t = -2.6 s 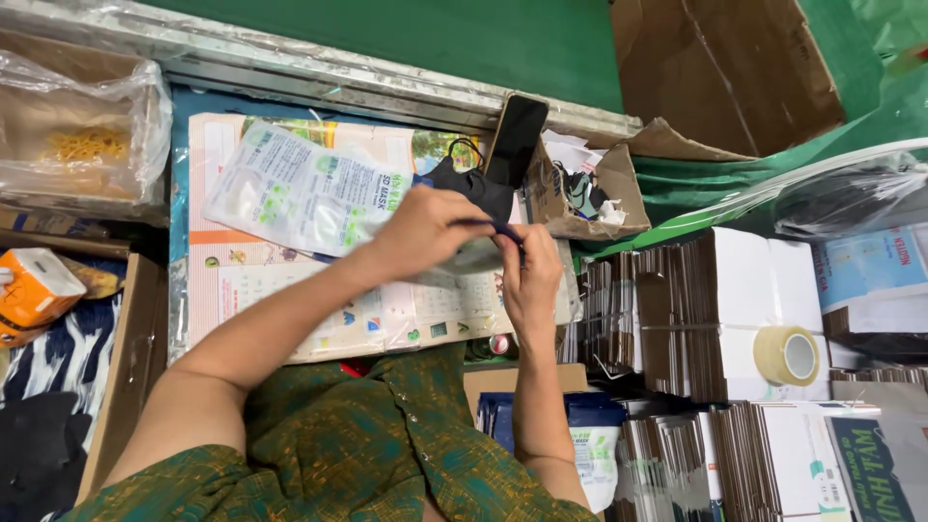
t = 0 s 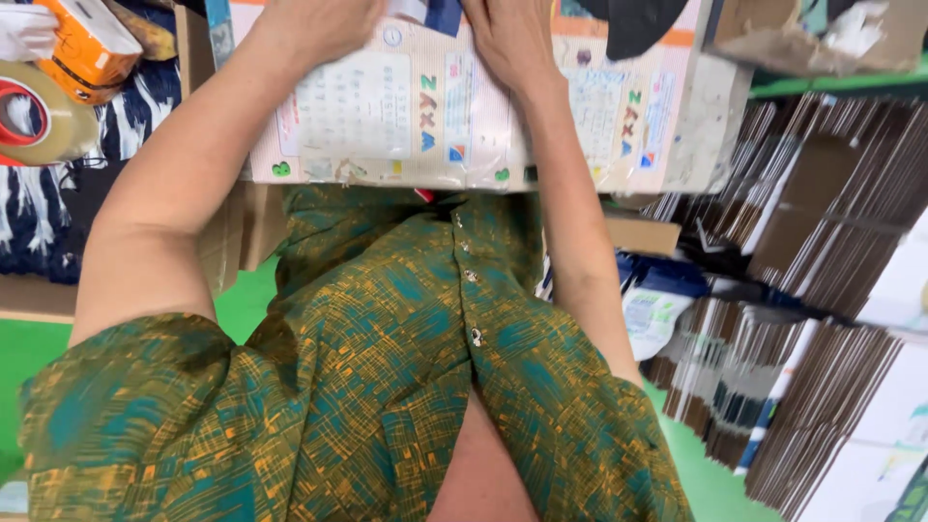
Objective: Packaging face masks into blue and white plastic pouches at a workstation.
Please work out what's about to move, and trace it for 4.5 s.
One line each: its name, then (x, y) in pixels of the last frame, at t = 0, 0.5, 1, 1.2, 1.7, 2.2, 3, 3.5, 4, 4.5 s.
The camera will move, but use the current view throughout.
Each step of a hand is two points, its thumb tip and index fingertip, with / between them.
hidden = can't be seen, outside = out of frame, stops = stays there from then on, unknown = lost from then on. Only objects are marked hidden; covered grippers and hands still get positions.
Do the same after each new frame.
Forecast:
stack of black face masks: hidden hidden hidden outside outside (554, 63) (548, 94) (626, 7) outside hidden

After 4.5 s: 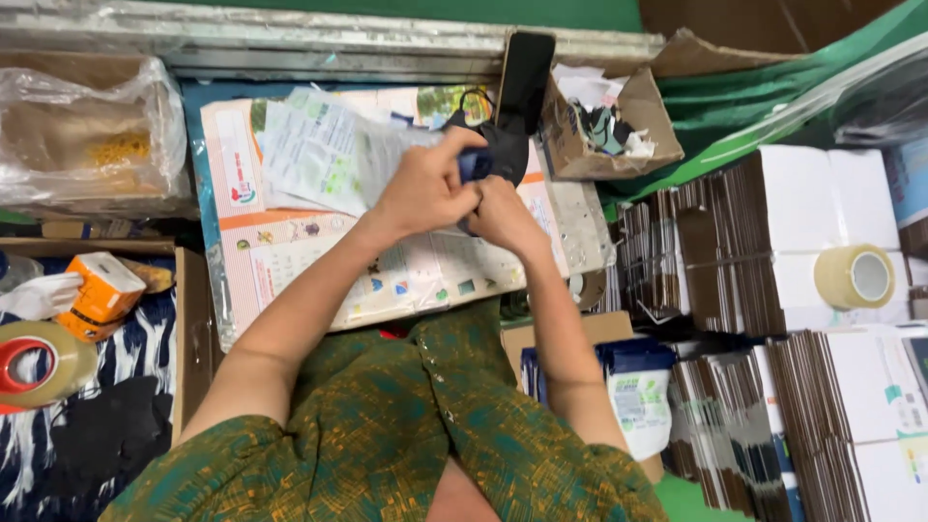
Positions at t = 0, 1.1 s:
blue and white plastic pouch: (377, 167) (464, 219)
left hand: (472, 180)/(469, 140) (499, 204)/(490, 198)
right hand: (467, 200)/(465, 187) (510, 206)/(521, 216)

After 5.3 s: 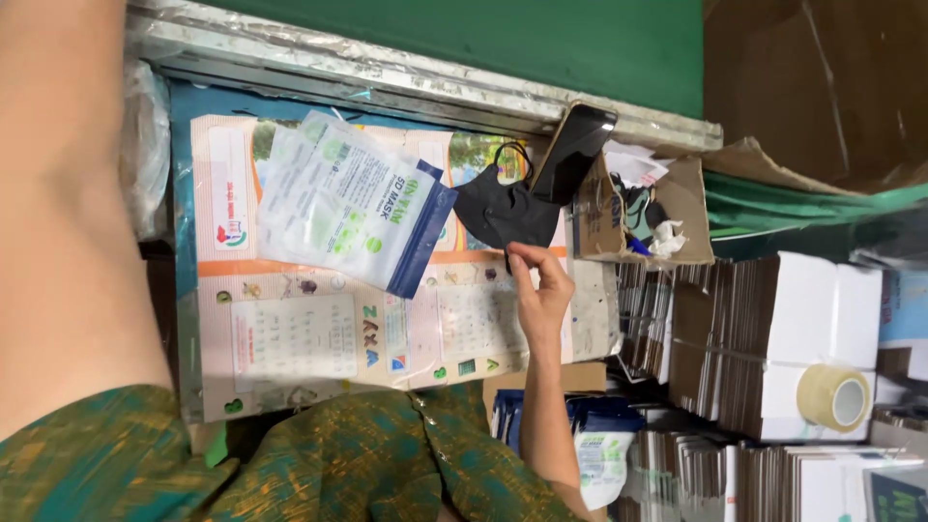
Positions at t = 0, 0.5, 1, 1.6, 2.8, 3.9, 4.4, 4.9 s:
blue and white plastic pouch: (365, 206) (365, 206) (365, 206) (365, 206) (316, 227) (437, 314) (469, 346) (530, 387)
stack of black face masks: hidden (445, 245) (518, 295) (452, 309) (485, 273) hidden hidden hidden
right hand: (515, 258)/(517, 247) (464, 261)/(475, 199) (538, 294)/(557, 273) (442, 325)/(466, 299) (470, 289)/(489, 263) (461, 280)/(468, 279) (487, 308)/(482, 287) (512, 318)/(514, 311)

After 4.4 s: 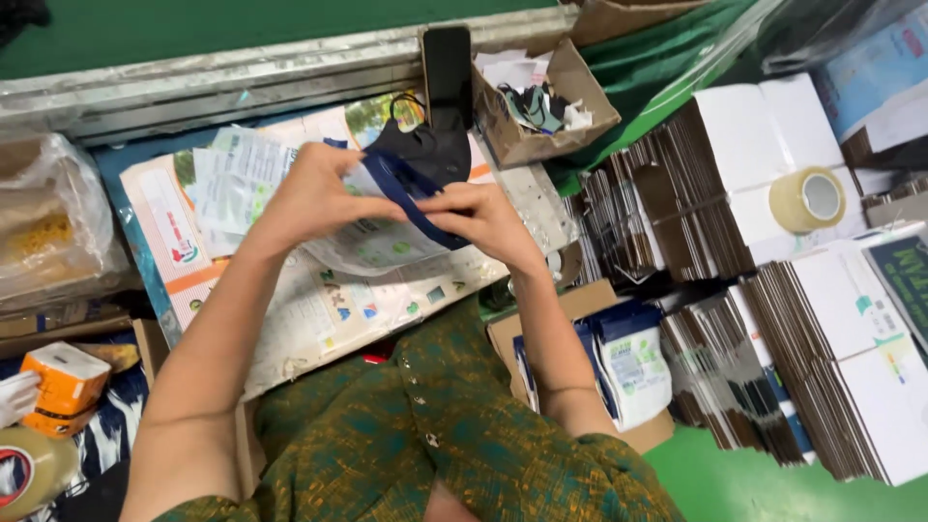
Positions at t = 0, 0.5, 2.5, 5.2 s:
blue and white plastic pouch: (383, 220) (421, 227) hidden hidden
left hand: (398, 216)/(396, 183) (431, 216)/(428, 208) (296, 189)/(276, 172) unknown
right hand: (434, 223)/(422, 207) (455, 219)/(450, 209) (385, 228)/(386, 222) (471, 198)/(480, 152)

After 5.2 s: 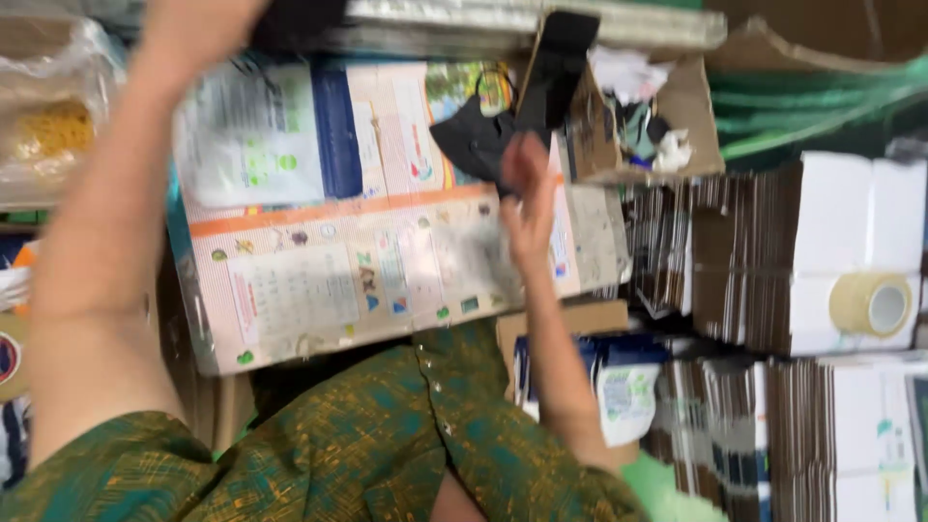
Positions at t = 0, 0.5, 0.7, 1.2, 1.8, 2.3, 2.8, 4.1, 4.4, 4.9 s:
blue and white plastic pouch: (270, 135) (270, 135) (270, 135) (270, 135) (270, 135) (270, 135) (217, 202) outside (582, 388) (412, 328)
stack of black face masks: hidden (565, 287) (551, 175) (421, 215) (430, 244) (477, 181) (422, 160) hidden hidden hidden
right hand: (497, 201)/(524, 147) (546, 243)/(552, 222) (554, 186)/(575, 165) (445, 235)/(513, 175) (417, 246)/(430, 195) (454, 209)/(476, 182) (409, 195)/(421, 162) (449, 246)/(448, 233) (475, 239)/(488, 241) (472, 230)/(487, 241)

